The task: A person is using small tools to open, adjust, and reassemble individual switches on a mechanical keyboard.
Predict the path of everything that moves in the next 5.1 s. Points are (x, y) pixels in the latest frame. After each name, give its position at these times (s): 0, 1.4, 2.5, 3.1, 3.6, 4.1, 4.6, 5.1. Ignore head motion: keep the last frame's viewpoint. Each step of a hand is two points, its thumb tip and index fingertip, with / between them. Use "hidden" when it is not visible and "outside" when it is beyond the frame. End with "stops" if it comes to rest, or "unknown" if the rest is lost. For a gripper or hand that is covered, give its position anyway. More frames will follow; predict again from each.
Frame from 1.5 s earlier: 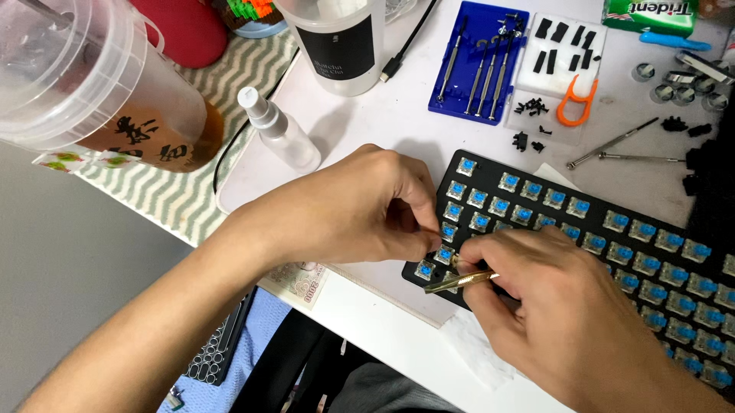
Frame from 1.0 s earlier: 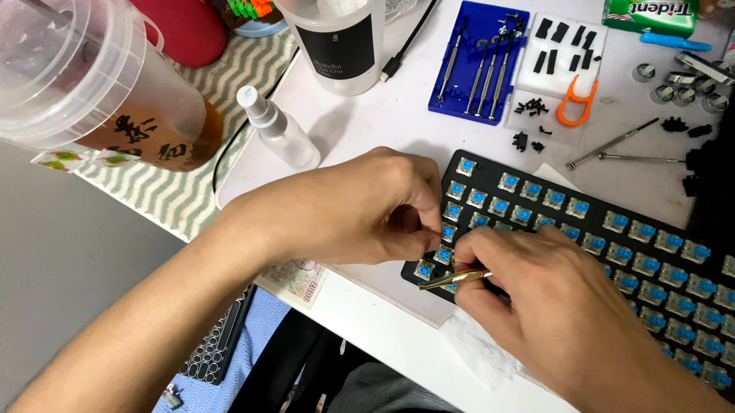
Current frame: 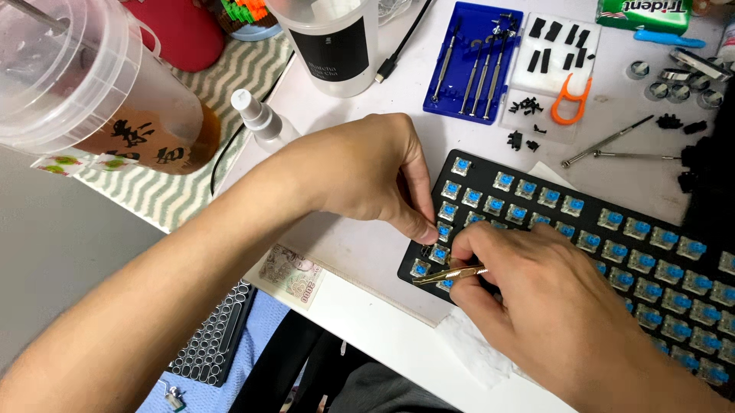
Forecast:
left hand: (433, 245)/(431, 229) (436, 247)/(436, 245) (394, 232)/(406, 258) (447, 249)/(427, 256) (431, 251)/(445, 261) (426, 247)/(429, 251) (425, 252)/(426, 254) (427, 260)/(425, 253)

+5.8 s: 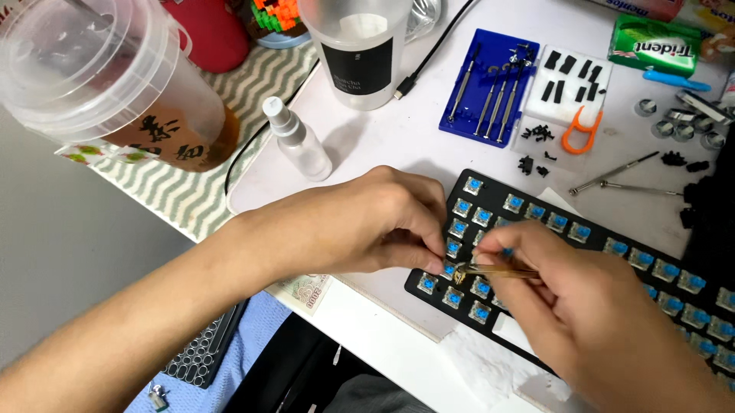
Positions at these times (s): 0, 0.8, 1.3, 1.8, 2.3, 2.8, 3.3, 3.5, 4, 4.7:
gold metal tweezers: (500, 271) (502, 261) (507, 270) (484, 275) (470, 259) hidden hidden hidden (467, 250) hidden
left hand: (441, 275)/(444, 270) (441, 266)/(442, 266) (437, 259)/(442, 256) (439, 251)/(444, 248) (441, 243)/(448, 240) (446, 239)/(450, 243) (446, 243)/(448, 239) (443, 245)/(444, 244) (448, 319)/(451, 249) (448, 257)/(449, 256)
right hand: (497, 277)/(487, 275) (518, 266)/(502, 249) (513, 273)/(507, 269) (524, 279)/(493, 272) (503, 255)/(480, 256) (487, 237)/(482, 254) (467, 222)/(458, 237) (463, 229)/(452, 238) (480, 218)/(466, 242) (471, 232)/(474, 241)

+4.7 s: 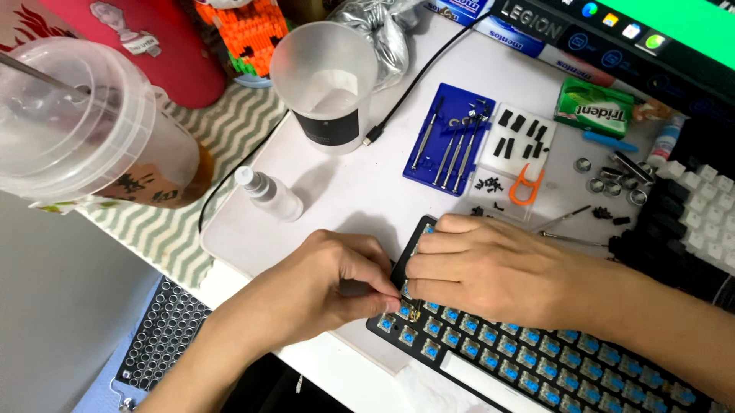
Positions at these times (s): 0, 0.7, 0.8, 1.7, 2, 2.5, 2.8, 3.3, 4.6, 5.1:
gold metal tweezers: hidden hidden hidden hidden hidden (579, 186) (577, 243) hidden hidden hidden
small black plastic stabilizer insert: (476, 212) (476, 212) (476, 212) (476, 212) (476, 212) (476, 212) (476, 212) (477, 210) (482, 245) hidden
right hand: (418, 290)/(422, 294) (422, 287)/(414, 297) (421, 289)/(419, 295) (426, 279)/(419, 295) (438, 271)/(427, 284) (603, 187)/(563, 173) (570, 250)/(551, 225) (490, 225)/(478, 198) (500, 267)/(487, 252) (446, 311)/(434, 305)

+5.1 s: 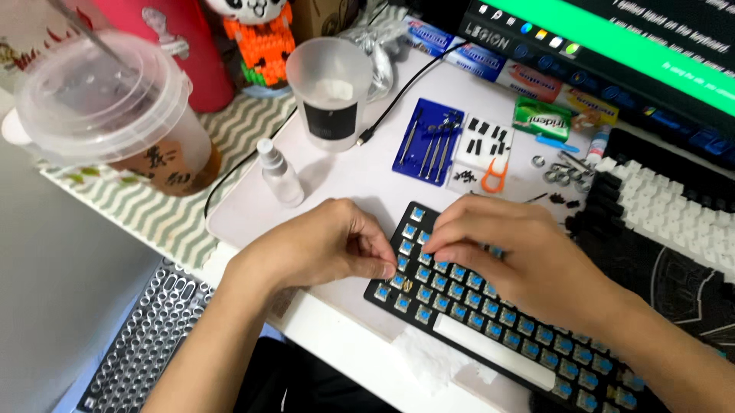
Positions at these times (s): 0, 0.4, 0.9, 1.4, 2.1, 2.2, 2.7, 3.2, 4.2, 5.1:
right hand: (437, 254)/(426, 255) (420, 273)/(411, 276) (409, 283)/(410, 286) (408, 279)/(402, 281) (411, 282)/(411, 284) (411, 283)/(410, 284) (427, 278)/(421, 291) (419, 282)/(415, 289) (420, 276)/(418, 283) (415, 279)/(415, 293)

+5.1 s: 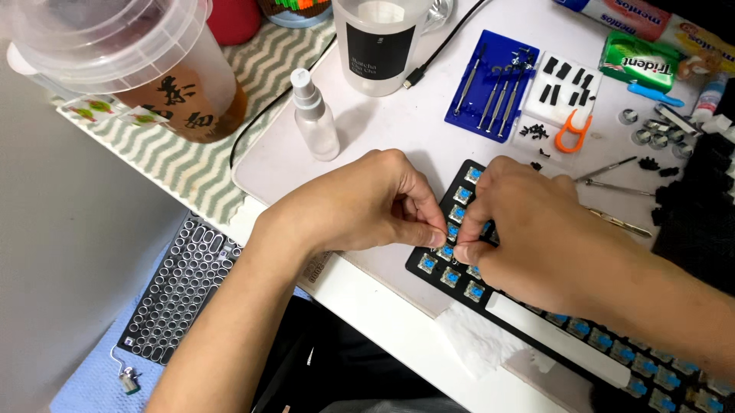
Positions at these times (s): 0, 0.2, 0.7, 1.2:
small black plastic stabilizer insert: (455, 251) (455, 252) (498, 215) hidden
right hand: (468, 246)/(465, 261) (468, 246)/(461, 264) (504, 221)/(485, 219) (460, 245)/(474, 256)

